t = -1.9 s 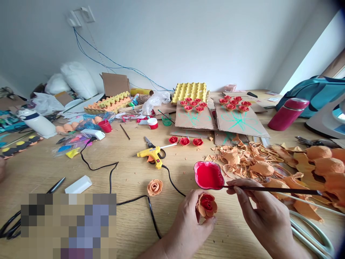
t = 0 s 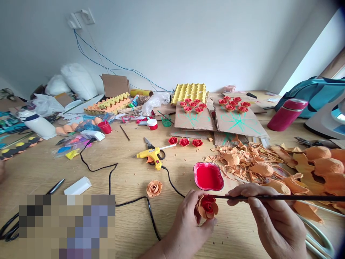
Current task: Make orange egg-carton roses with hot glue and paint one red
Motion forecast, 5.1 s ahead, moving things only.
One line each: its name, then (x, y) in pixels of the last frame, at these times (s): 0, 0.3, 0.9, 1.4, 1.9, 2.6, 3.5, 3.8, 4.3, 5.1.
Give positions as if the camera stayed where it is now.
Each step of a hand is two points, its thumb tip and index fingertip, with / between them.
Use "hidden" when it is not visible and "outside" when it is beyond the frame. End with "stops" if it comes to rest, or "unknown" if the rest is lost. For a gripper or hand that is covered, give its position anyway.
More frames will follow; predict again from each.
orange and red egg-carton rose: (208, 206) (206, 203) (205, 201) (204, 201) (200, 197) (206, 204) (203, 201) stops
long dark paintbrush: (274, 197) (275, 196) (273, 200) (270, 208) (264, 214) (270, 216) (263, 190) (267, 190) (278, 204) (277, 202)
left hand: (209, 221)/(212, 201) (211, 219)/(209, 198) (219, 218)/(211, 198) (224, 217)/(210, 200) (216, 207)/(207, 197) (210, 218)/(212, 199) (217, 219)/(209, 200) (220, 219)/(210, 195) (219, 219)/(208, 198) (218, 222)/(211, 201)
right hand: (251, 199)/(240, 197) (254, 197)/(243, 197) (254, 199)/(243, 198) (252, 207)/(241, 204) (249, 215)/(240, 212) (246, 216)/(238, 210) (236, 190)/(231, 190) (239, 191)/(234, 190) (261, 202)/(250, 199) (258, 204)/(243, 201)

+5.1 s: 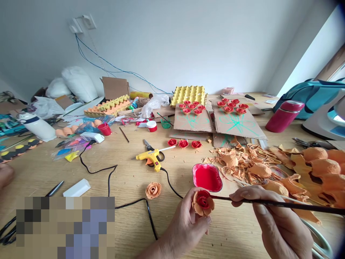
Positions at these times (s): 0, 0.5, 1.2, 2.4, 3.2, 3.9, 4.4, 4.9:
long dark paintbrush: (274, 203) (272, 211) (268, 220) (263, 191) (260, 224) (256, 228) (267, 222) (269, 215)
left hand: (216, 223)/(210, 202) (211, 225)/(212, 204) (211, 225)/(213, 203) (209, 219)/(205, 196) (211, 219)/(207, 197) (211, 218)/(207, 197) (215, 219)/(207, 199) (220, 217)/(208, 199)
right hand: (255, 205)/(241, 202) (249, 210)/(238, 205) (246, 218)/(235, 211) (237, 192)/(231, 191) (243, 220)/(229, 216) (236, 225)/(225, 218) (246, 216)/(235, 211) (253, 209)/(240, 209)

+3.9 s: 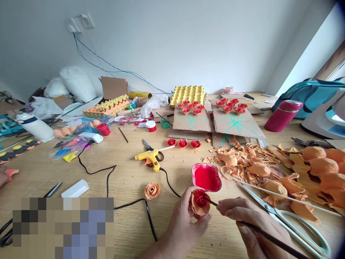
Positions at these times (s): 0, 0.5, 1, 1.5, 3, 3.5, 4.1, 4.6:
long dark paintbrush: (254, 228) (266, 222) (267, 215) (264, 218) (257, 189) (275, 198) (267, 214) (267, 213)
left hand: (210, 218)/(206, 197) (214, 219)/(206, 199) (219, 217)/(207, 198) (212, 221)/(207, 201) (218, 224)/(207, 195) (222, 225)/(207, 198) (220, 225)/(209, 200) (214, 226)/(210, 201)
right hand: (235, 225)/(224, 218) (245, 216)/(234, 211) (252, 209)/(239, 209) (242, 216)/(228, 211) (233, 191)/(227, 189) (256, 199)/(246, 193) (238, 213)/(226, 203) (239, 215)/(228, 202)

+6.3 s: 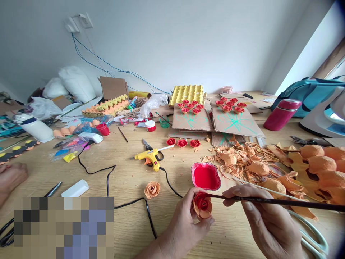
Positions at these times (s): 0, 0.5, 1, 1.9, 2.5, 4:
long dark paintbrush: (271, 201) (261, 206) (251, 186) (263, 179) (264, 204) (267, 205)
left hand: (213, 223)/(209, 199) (213, 222)/(207, 200) (218, 228)/(208, 200) (216, 227)/(210, 200) (214, 224)/(209, 201) (213, 222)/(207, 201)
right hand: (243, 202)/(231, 197) (247, 208)/(234, 201) (240, 189)/(234, 183) (233, 189)/(228, 185) (245, 205)/(234, 203) (245, 208)/(235, 206)

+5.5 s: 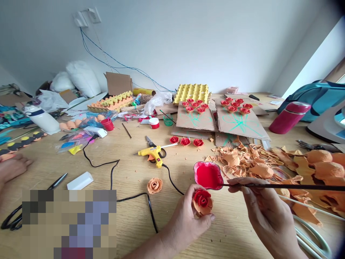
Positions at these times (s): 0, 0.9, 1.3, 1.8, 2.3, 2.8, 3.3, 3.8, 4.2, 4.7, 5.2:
long dark paintbrush: (278, 186) (278, 185) (274, 198) (271, 201) (272, 201) (268, 188) (257, 185) (278, 188) (274, 197) (276, 195) (275, 199)
left hand: (213, 220)/(207, 196) (218, 231)/(208, 200) (226, 228)/(208, 200) (227, 223)/(208, 200) (222, 224)/(208, 200) (209, 221)/(210, 197) (208, 220)/(210, 196) (205, 217)/(207, 196) (206, 216)/(208, 196) (208, 215)/(208, 195) (210, 217)/(206, 196)
right hand: (242, 189)/(237, 185) (245, 188)/(240, 185) (251, 199)/(244, 196) (251, 202)/(242, 199) (252, 201)/(243, 198) (236, 188)/(229, 184) (234, 189)/(228, 187) (250, 191)/(242, 187) (251, 199)/(242, 195) (255, 198)/(246, 196) (254, 201)/(244, 199)

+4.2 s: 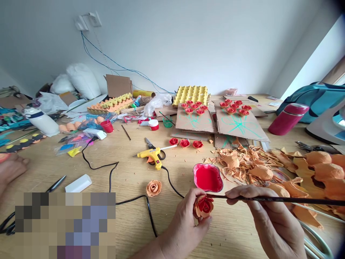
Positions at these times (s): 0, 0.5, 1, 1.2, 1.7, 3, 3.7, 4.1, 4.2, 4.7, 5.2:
orange and red egg-carton rose: (204, 206) (203, 205) (202, 204) (202, 203) (199, 198) (199, 199) (199, 198) (202, 201) stops
long dark paintbrush: (274, 199) (275, 198) (275, 202) (275, 202) (275, 203) (270, 212) (271, 210) (275, 205) (276, 197) (259, 189) (262, 188)
left hand: (206, 219)/(207, 199) (207, 218)/(207, 198) (210, 220)/(206, 198) (215, 218)/(206, 198) (216, 211)/(203, 195) (218, 212)/(204, 196) (218, 211)/(204, 196) (223, 223)/(208, 193) (224, 222)/(210, 195) (216, 218)/(206, 198) (215, 221)/(207, 199)
right hand: (250, 202)/(241, 198) (254, 200)/(245, 198) (253, 203)/(243, 202) (255, 204)/(245, 201) (252, 203)/(241, 201) (246, 210)/(235, 205) (253, 208)/(241, 207) (255, 203)/(246, 199) (250, 197)/(241, 192) (235, 193)/(228, 190) (237, 193)/(229, 189)

